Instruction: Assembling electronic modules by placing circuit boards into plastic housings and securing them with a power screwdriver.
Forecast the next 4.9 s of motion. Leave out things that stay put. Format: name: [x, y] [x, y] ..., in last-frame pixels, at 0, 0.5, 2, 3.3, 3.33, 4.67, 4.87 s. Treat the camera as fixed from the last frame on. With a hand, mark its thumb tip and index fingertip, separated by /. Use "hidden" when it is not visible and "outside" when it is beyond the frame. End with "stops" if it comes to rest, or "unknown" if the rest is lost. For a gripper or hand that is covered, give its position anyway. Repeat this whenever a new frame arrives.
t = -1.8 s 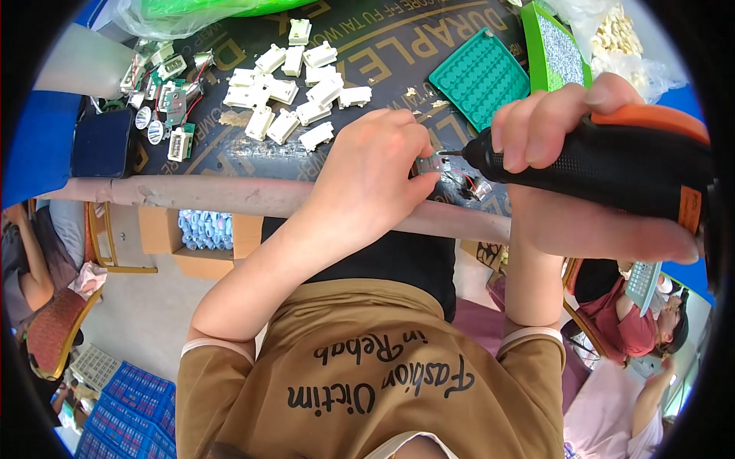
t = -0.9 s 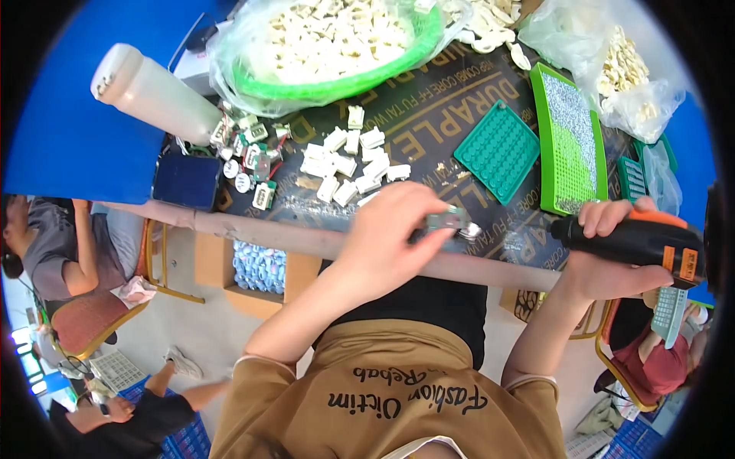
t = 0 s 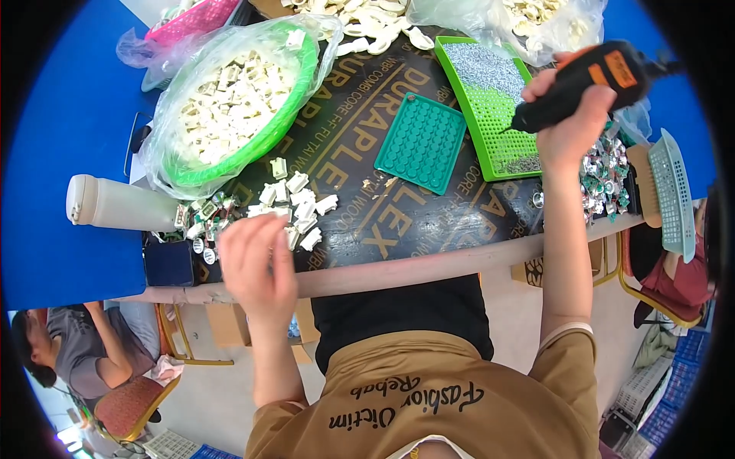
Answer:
black and orange power screwdriver: [578, 87] [590, 125] stops
green circuit board with wired LED reflector: hidden hidden hidden [513, 256] [513, 256] [507, 264] [502, 274]
bunch of wired circuit boards with reflectors: hidden hidden [628, 154] [361, 102] stops
left hand: [279, 233]/[280, 222] [329, 232]/[332, 225] stops
right hand: [610, 93]/[560, 58] [569, 144]/[585, 111] [642, 128]/[644, 115] [533, 281]/[530, 285] [530, 281]/[524, 282] [486, 269]/[482, 249] [504, 286]/[492, 286]

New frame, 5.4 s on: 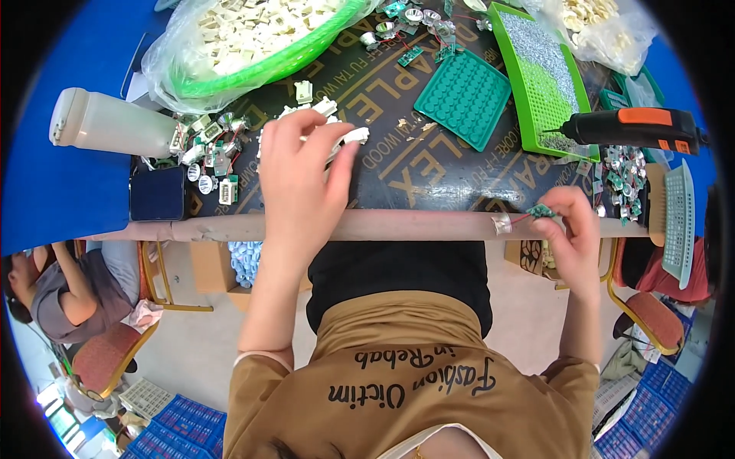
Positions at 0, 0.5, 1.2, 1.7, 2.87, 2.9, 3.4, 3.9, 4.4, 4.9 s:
green circuit board with wired LED reflector: [537, 212] [561, 183] [536, 191] [515, 196] [478, 253] [475, 263] [529, 205] [500, 176] [508, 174] [466, 173]
white plastic housing: [355, 137] [353, 106] [447, 185] [438, 183] [439, 180] [439, 180] [439, 180] [443, 177] [437, 166] [431, 178]
left hand: [346, 150]/[342, 132] [358, 116]/[352, 100] [432, 186]/[443, 176] [429, 186]/[434, 178] [457, 255]/[471, 229] [456, 263]/[472, 245] [430, 201]/[424, 170] [435, 192]/[430, 172] [404, 159]/[438, 161] [421, 187]/[423, 172]
right hand: [537, 222]/[542, 206] [567, 188]/[560, 172] [527, 196]/[533, 184] [524, 198]/[523, 181] [483, 252]/[490, 237] [474, 265]/[482, 250] [531, 221]/[532, 184] [505, 189]/[501, 163] [515, 189]/[514, 162] [482, 189]/[476, 164]

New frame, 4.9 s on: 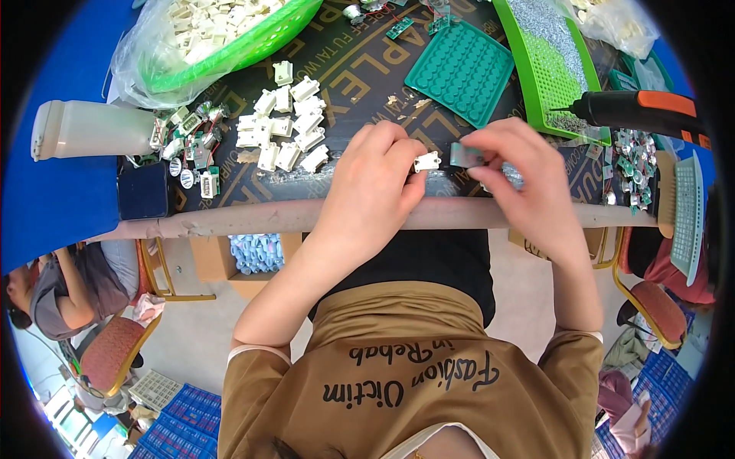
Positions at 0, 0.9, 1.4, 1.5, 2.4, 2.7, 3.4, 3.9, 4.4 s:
green circuit board with wired LED reflector: [466, 155] [428, 163] [425, 164] [425, 164] [446, 146] [453, 152] stops
white plastic housing: [426, 162] [417, 163] [415, 164] [416, 164] [444, 144] [446, 145] [443, 152] stops
left hand: [416, 170]/[418, 154] [415, 177]/[413, 151] [414, 178]/[409, 151] [415, 177]/[410, 152] [451, 162]/[433, 106] [450, 158]/[422, 108] [447, 166]/[417, 116] stops
right hand: [484, 172]/[477, 145] [450, 167]/[444, 154] [449, 169]/[441, 155] [451, 170]/[439, 154] [474, 164]/[470, 140] [476, 168]/[469, 133] [466, 170]/[455, 142] stops

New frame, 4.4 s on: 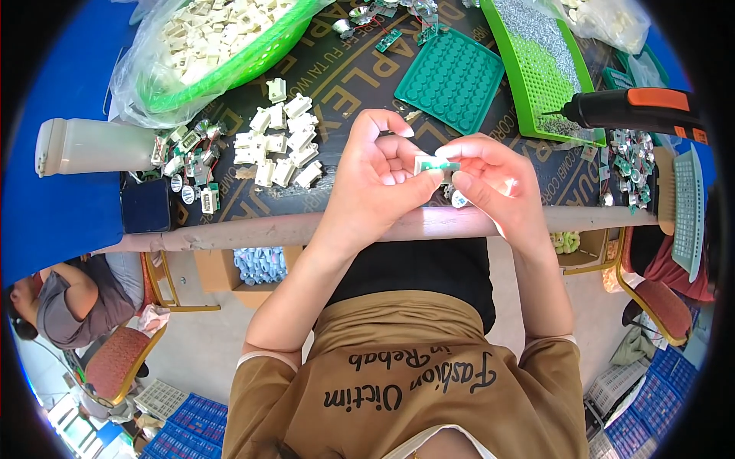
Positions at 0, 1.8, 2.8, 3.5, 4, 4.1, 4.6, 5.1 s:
black and orange power screwdriver: [637, 110] [629, 38] [611, 27] [599, 256] [598, 251] [598, 250] [595, 252] [589, 254]
left hand: [438, 176]/[407, 129] [430, 173]/[407, 133] [433, 172]/[407, 132] [446, 175]/[417, 134] [445, 173]/[418, 132] [446, 173]/[419, 132] [443, 174]/[445, 163] [441, 171]/[441, 162]

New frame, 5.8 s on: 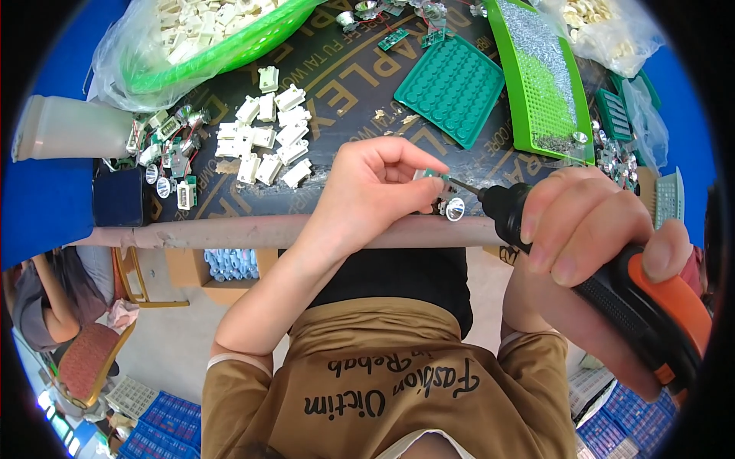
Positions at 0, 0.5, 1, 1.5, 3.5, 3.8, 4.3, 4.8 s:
black and orange power screwdriver: [599, 275] [664, 124] [646, 93] [641, 89] [556, 302] [544, 301] [547, 306] [671, 268]
green circuit board with wired LED reflector: [433, 177] [422, 164] [434, 174] [433, 178] [440, 165] [440, 167] [440, 170] [436, 165]
white plastic housing: [424, 176] [414, 162] [433, 163] [429, 169] [431, 162] [431, 164] [429, 166] [430, 157]
left hand: [439, 183]/[442, 172] [430, 172]/[435, 158] [431, 188]/[436, 152] [432, 189]/[432, 162] [437, 183]/[434, 163] [438, 185]/[433, 165] [437, 187]/[431, 170] [439, 182]/[433, 161]
right hand: [606, 424]/[675, 261] [698, 188]/[653, 77] [671, 109]/[625, 60] [667, 106]/[624, 58] [563, 445]/[644, 350] [571, 430]/[626, 340] [569, 395]/[604, 314] [666, 345]/[688, 210]

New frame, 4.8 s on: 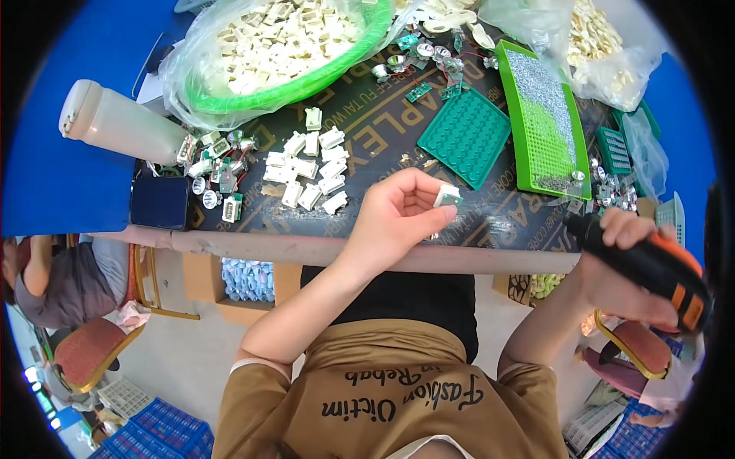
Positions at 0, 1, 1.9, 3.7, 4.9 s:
black and orange power screwdriver: [641, 266] [613, 182] stops
green circuit board with wired LED reflector: [451, 201] [429, 203] [430, 205] [434, 208] hidden
left hand: [453, 215]/[449, 198] [434, 211]/[431, 181] [430, 202]/[429, 180] [431, 207]/[431, 182] [172, 152]/[172, 141]
right hand: [657, 346]/[667, 222] [442, 230]/[460, 194] [432, 221]/[449, 194] [435, 223]/[451, 198] unknown

